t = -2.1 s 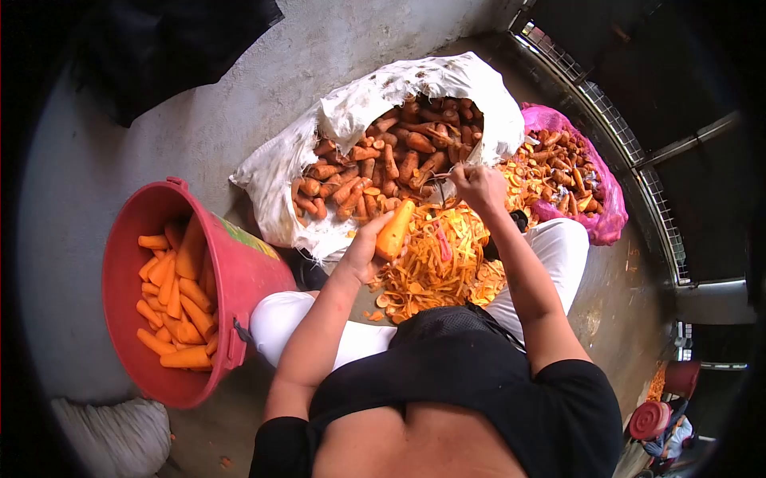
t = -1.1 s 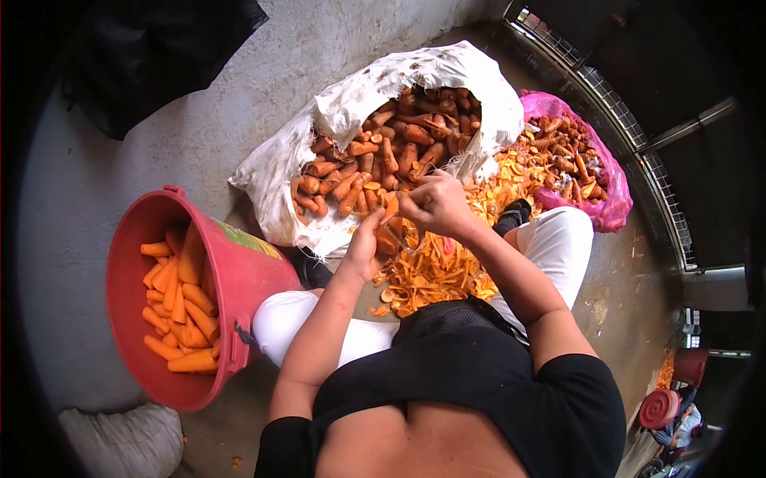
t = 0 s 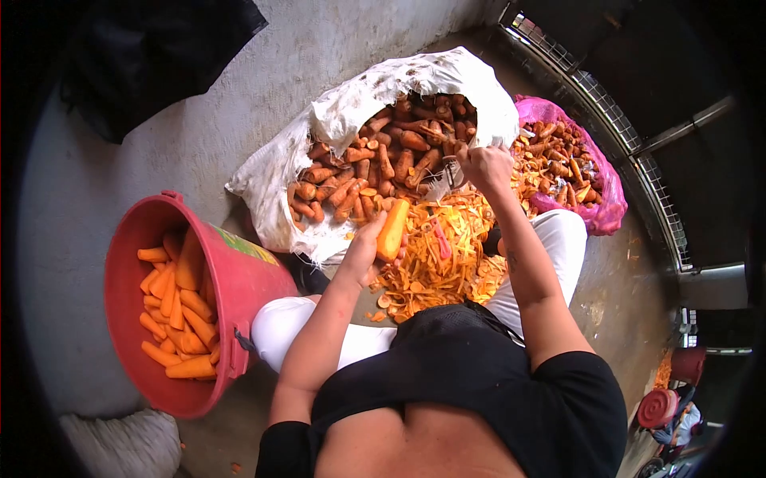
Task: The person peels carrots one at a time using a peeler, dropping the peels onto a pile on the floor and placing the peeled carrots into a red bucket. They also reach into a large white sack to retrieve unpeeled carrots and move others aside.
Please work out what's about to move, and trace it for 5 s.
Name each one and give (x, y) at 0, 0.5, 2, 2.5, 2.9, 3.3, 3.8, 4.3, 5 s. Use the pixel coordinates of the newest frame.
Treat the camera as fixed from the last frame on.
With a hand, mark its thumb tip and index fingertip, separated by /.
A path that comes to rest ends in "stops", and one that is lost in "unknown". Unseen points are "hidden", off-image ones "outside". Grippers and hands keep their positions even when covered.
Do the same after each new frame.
peeled orange carrot: (391, 231) (380, 230) (386, 232) (389, 231) (383, 230) (390, 230) (384, 220) (371, 207) (380, 204)
metal vegetable peeler: (452, 171) (391, 246) (396, 243) (452, 175) (386, 245) (458, 190) (432, 231) (442, 238) (418, 194)
pink-handled knife: (442, 240) (442, 240) (442, 240) (442, 240) (442, 240) (442, 240) hidden hidden (378, 186)
left hand: (383, 213)/(402, 223) (372, 214)/(388, 219) (381, 210)/(399, 214) (379, 212)/(398, 222) (376, 215)/(392, 218) (383, 213)/(401, 218) (385, 203)/(385, 202) (371, 184)/(372, 193) (381, 215)/(372, 207)
right hand: (462, 145)/(473, 167) (392, 207)/(409, 220) (405, 210)/(414, 221) (463, 151)/(466, 172) (398, 209)/(410, 225) (466, 170)/(477, 193) (429, 237)/(447, 236) (449, 240)/(454, 232) (398, 190)/(402, 200)

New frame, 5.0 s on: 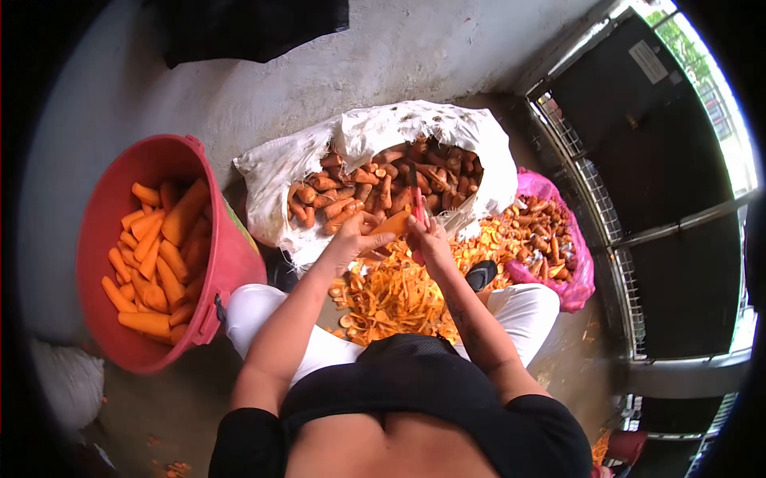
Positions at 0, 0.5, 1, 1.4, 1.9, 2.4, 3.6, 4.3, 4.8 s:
peeled orange carrot: (391, 225) (369, 221) (365, 216) (366, 214) (368, 225) (373, 231) (373, 235) (393, 240) (361, 242)
metal vegetable peeler: (425, 227) (415, 251) (409, 251) (408, 250) (413, 257) (415, 257) (439, 264) (427, 239) (401, 239)
pink-handled knife: (416, 206) (396, 232) (390, 232) (391, 231) (394, 237) (397, 239) (427, 246) (410, 287) (410, 287)
left hand: (392, 234)/(382, 226) (364, 227)/(361, 210) (348, 220)/(353, 214) (346, 215)/(351, 213) (354, 227)/(358, 224) (372, 236)/(367, 231) (366, 210)/(387, 227) (390, 246)/(397, 228) (354, 217)/(368, 226)
right hand: (410, 218)/(409, 228) (406, 245)/(405, 234) (400, 250)/(401, 235) (399, 251)/(401, 256) (401, 250)/(400, 240) (399, 260)/(404, 267) (432, 258)/(431, 275) (408, 239)/(406, 229) (388, 260)/(397, 227)

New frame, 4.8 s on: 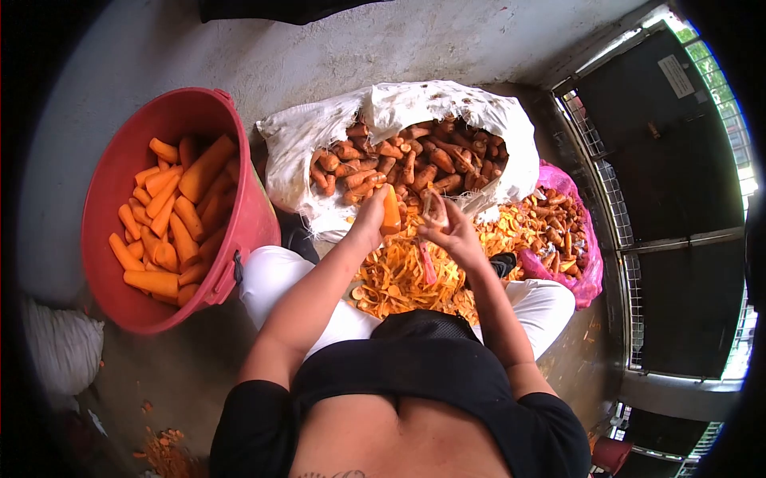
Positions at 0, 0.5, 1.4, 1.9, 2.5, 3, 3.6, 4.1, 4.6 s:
peeled orange carrot: (389, 210) (399, 218) (407, 219) (406, 222) (409, 222) (406, 219) (409, 216) stops
metal vegetable peeler: (433, 210) (435, 227) (448, 214) (421, 227) (449, 219) (429, 222) (441, 224) (437, 220) (432, 232)
left hand: (385, 185)/(397, 196) (399, 194)/(414, 202) (407, 193)/(419, 201) (410, 199)/(418, 205) (409, 196)/(425, 210) (411, 197)/(423, 204) (410, 194)/(425, 203) (420, 198)/(427, 205) (410, 200)/(425, 211)
right hand: (419, 229)/(429, 199) (443, 207)/(440, 213) (462, 181)/(462, 201) (434, 193)/(445, 213) (464, 191)/(462, 203) (441, 191)/(447, 211) (455, 194)/(454, 209) (447, 187)/(453, 205) (444, 204)/(447, 219)

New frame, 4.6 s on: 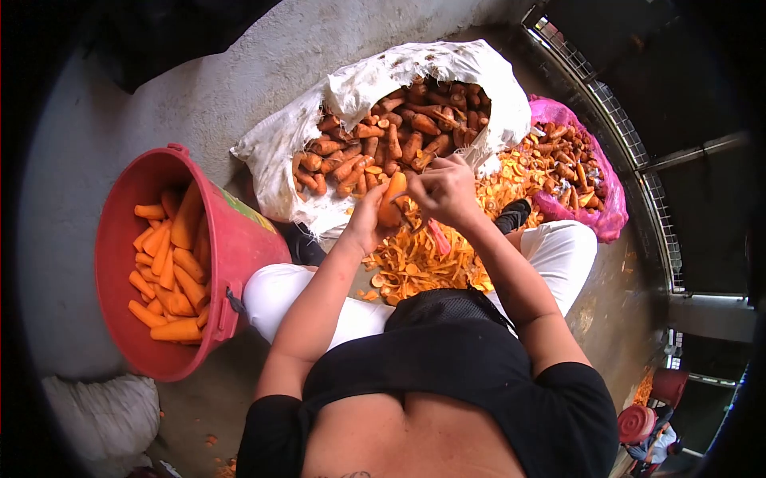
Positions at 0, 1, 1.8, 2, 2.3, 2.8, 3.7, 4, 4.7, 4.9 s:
peeled orange carrot: (391, 201) (393, 205) (386, 205) (382, 209) (380, 204) (369, 194) hidden hidden hidden hidden
metal vegetable peeler: (409, 212) (415, 216) (436, 189) (426, 197) (424, 203) (462, 216) (445, 255) (430, 251) (422, 226) (419, 217)
left hand: (383, 182)/(403, 189) (387, 185)/(405, 184) (384, 185)/(394, 183) (385, 187)/(391, 184) (376, 181)/(382, 178) (372, 162)/(386, 158) (191, 175)/(194, 162) (282, 140)/(292, 135) (297, 125)/(309, 126) (299, 124)/(311, 125)
right hand: (412, 178)/(422, 192) (418, 182)/(425, 196) (443, 154)/(442, 174) (431, 162)/(435, 183) (425, 170)/(432, 190) (452, 236)/(467, 233) (441, 250)/(456, 255) (433, 256)/(440, 244) (373, 191)/(367, 181) (375, 189)/(369, 178)

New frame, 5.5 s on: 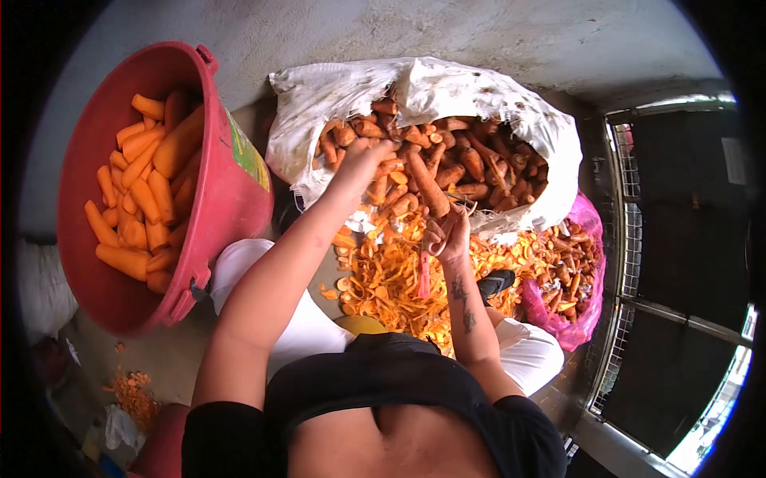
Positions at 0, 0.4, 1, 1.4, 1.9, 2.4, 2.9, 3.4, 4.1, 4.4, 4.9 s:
metal vegetable peeler: (433, 243) (454, 234) (417, 271) (437, 276) (474, 277) (463, 274) (465, 277) (463, 285) (465, 280) (454, 284) (454, 283)
pink-handled knife: (424, 272) (424, 272) (424, 253) (435, 258) (476, 262) (454, 260) (453, 274) (456, 282) (464, 283) (450, 307) (461, 302)
large unpeeled carrot: (427, 184) (409, 178) (409, 186) (415, 215) (422, 217) (421, 207) (423, 209) (402, 200) (409, 213) (420, 209) (426, 229)
left hand: (394, 139)/(381, 141) (423, 162)/(419, 164) (417, 148)/(428, 183) (414, 229)/(409, 207) (410, 231)/(412, 206) (420, 220)/(413, 192) (420, 223)/(413, 197) (419, 217)/(406, 197) (420, 222)/(412, 200) (416, 220)/(412, 195) (425, 236)/(423, 222)
right hand: (453, 202)/(433, 195) (441, 236)/(432, 229) (413, 280)/(431, 270) (429, 279)/(434, 279) (458, 279)/(467, 261) (454, 270)/(467, 254) (455, 273)/(464, 256) (458, 283)/(465, 289) (458, 275)/(461, 272) (448, 273)/(456, 256) (452, 273)/(457, 261)

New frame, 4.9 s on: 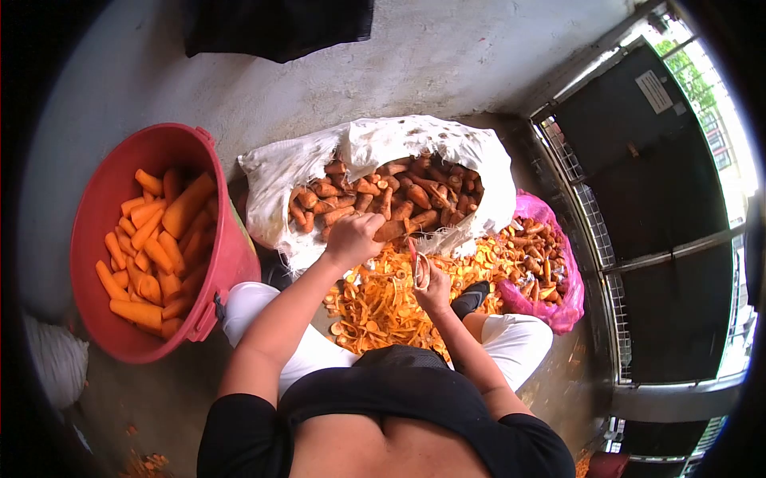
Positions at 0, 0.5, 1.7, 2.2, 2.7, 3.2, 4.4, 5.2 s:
metal vegetable peeler: (420, 272) (455, 288) (443, 285) (436, 282) (427, 270) (429, 298) (382, 327) (374, 306)
pink-handled knife: (412, 247) (459, 265) (439, 276) (387, 328) (387, 328) (387, 328) (394, 320) (408, 271)
large unpeeled carrot: (383, 231) (383, 238) (365, 229) (356, 227) (350, 227) (344, 231) (368, 216) (368, 217)
left hand: (384, 237)/(379, 226) (393, 244)/(388, 233) (380, 233)/(374, 229) (341, 204)/(361, 210) (341, 202)/(361, 212) (342, 206)/(352, 209) (366, 194)/(372, 202) (364, 194)/(370, 201)
right hand: (415, 264)/(417, 255) (446, 283)/(451, 274) (439, 282)/(441, 293) (428, 282)/(434, 290) (418, 271)/(421, 270) (424, 298)/(426, 301) (391, 342)/(394, 337) (380, 306)/(385, 301)

